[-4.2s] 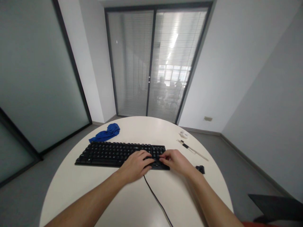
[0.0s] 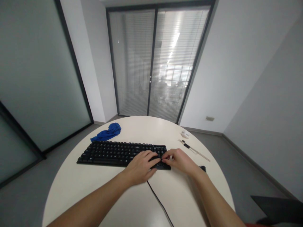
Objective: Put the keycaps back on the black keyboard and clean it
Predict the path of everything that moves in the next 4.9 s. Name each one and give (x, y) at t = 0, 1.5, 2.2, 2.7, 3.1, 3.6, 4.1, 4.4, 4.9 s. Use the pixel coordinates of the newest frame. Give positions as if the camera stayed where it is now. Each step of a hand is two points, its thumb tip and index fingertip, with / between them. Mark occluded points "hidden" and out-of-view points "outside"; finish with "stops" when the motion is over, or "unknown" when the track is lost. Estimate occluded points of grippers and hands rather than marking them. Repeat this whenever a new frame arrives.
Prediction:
small black keycap: hidden (181, 156) (171, 159) (171, 158) (168, 155) (164, 159) stops
left hand: (156, 170)/(162, 160) (156, 166)/(160, 161) (156, 167)/(161, 160) (156, 167)/(161, 160) (156, 167)/(161, 160) (155, 167)/(159, 160) (154, 167)/(159, 160) (156, 171)/(162, 158) (162, 174)/(165, 160)
right hand: (164, 160)/(162, 161) (185, 156)/(180, 157) (172, 157)/(168, 158) (174, 160)/(168, 156) (169, 157)/(167, 154) (166, 161)/(163, 160) (166, 161)/(163, 162) (167, 161)/(164, 161) (167, 160)/(167, 159)

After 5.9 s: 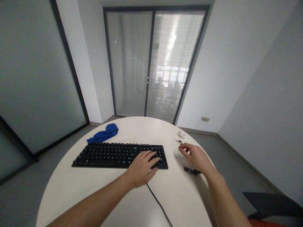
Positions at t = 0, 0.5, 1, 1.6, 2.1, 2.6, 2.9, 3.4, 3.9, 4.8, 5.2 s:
wide black keycap: (188, 170) (188, 170) (176, 160) (158, 161) (155, 162) (155, 163) (155, 163) (156, 164) (156, 165) hidden hidden
long black keycap: (199, 168) (199, 169) (184, 159) hidden hidden hidden hidden hidden hidden (178, 159) hidden
small black keycap: (196, 173) (196, 173) (196, 173) (196, 173) (196, 173) (196, 173) (196, 173) (196, 173) (193, 171) (189, 168) (163, 159)
left hand: (157, 169)/(161, 159) (155, 168)/(159, 158) (153, 165)/(155, 156) (150, 163)/(153, 156) (152, 165)/(155, 164) (152, 166)/(154, 164) (153, 165)/(154, 165) (153, 167)/(156, 165) stops
right hand: (180, 149)/(179, 149) (192, 176)/(188, 166) (178, 162)/(176, 161) (159, 164)/(157, 161) (157, 164)/(156, 164) (156, 164)/(156, 165) (157, 165)/(158, 165) (158, 164)/(157, 165) (159, 166)/(160, 167) (189, 171)/(188, 170) (163, 162)/(162, 161)

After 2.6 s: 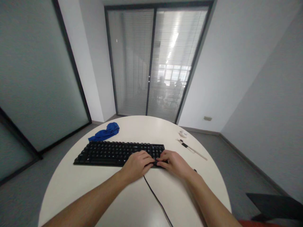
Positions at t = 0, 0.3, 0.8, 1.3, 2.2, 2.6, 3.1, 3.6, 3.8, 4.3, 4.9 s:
small black keycap: (196, 170) (196, 170) (196, 170) (193, 169) (190, 167) (163, 158) (165, 161) (165, 163) (165, 163) (165, 164) (164, 162)
right hand: (157, 163)/(156, 164) (157, 165)/(158, 164) (158, 163)/(158, 164) (160, 165)/(160, 166) (190, 171)/(189, 170) (164, 161)/(162, 160) (164, 165)/(162, 162) (167, 166)/(164, 163) (166, 167)/(165, 165) (166, 170)/(164, 166) (164, 165)/(164, 162)

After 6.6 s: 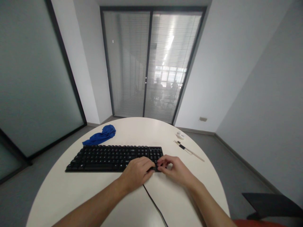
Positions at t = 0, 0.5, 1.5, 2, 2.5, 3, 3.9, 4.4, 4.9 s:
wire keycap puller with black handle: (182, 146) (182, 146) (182, 146) (182, 146) (182, 146) (182, 147) (169, 151) (165, 156) (165, 154)
left hand: (153, 170)/(154, 169) (150, 167)/(152, 164) stops
right hand: (160, 167)/(158, 164) (165, 166)/(158, 163) (160, 162)/(159, 164) (161, 163)/(158, 163) (165, 161)/(159, 160) (181, 148)/(182, 148) (169, 151)/(168, 150) (165, 148)/(164, 154) (165, 146)/(165, 153)

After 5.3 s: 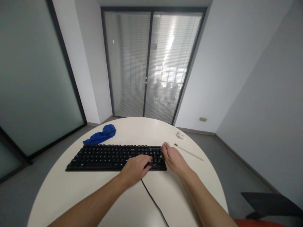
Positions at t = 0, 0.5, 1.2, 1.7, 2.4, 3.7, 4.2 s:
small black keycap: (160, 161) (160, 161) (160, 161) (160, 161) hidden (146, 156) (143, 154)
wire keycap puller with black handle: (163, 152) (163, 152) (158, 151) (162, 152) (165, 150) (158, 155) (163, 149)
left hand: (150, 166)/(152, 162) (150, 167)/(153, 162) (149, 167)/(152, 162) (149, 166)/(152, 162) (150, 167)/(152, 163) (148, 158)/(147, 157) (146, 155)/(143, 155)
right hand: (162, 146)/(161, 150) (161, 145)/(160, 149) (156, 146)/(156, 148) (160, 146)/(159, 152) (161, 147)/(159, 158) (151, 153)/(151, 158) (157, 146)/(157, 153)

